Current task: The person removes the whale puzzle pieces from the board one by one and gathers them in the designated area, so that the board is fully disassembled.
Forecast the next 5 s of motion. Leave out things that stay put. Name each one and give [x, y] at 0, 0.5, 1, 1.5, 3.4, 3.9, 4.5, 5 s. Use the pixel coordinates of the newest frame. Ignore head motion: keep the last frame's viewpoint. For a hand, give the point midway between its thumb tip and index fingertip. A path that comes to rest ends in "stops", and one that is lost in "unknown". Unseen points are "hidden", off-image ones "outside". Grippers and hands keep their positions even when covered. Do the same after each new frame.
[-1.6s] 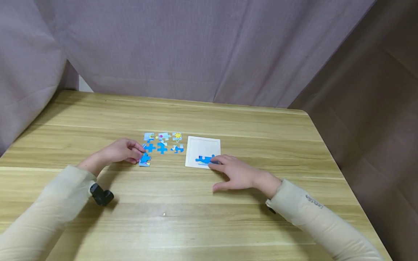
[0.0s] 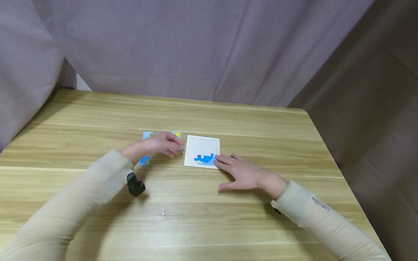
blue whale-belly edge puzzle piece: [202, 159] [202, 159] [203, 160] [204, 159] [173, 150] [165, 153] [163, 158] [162, 159]

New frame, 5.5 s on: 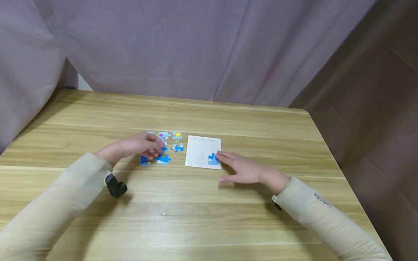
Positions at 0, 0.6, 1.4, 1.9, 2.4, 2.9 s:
left hand: [171, 148] [200, 148] [215, 153] [216, 152] [221, 154] unknown

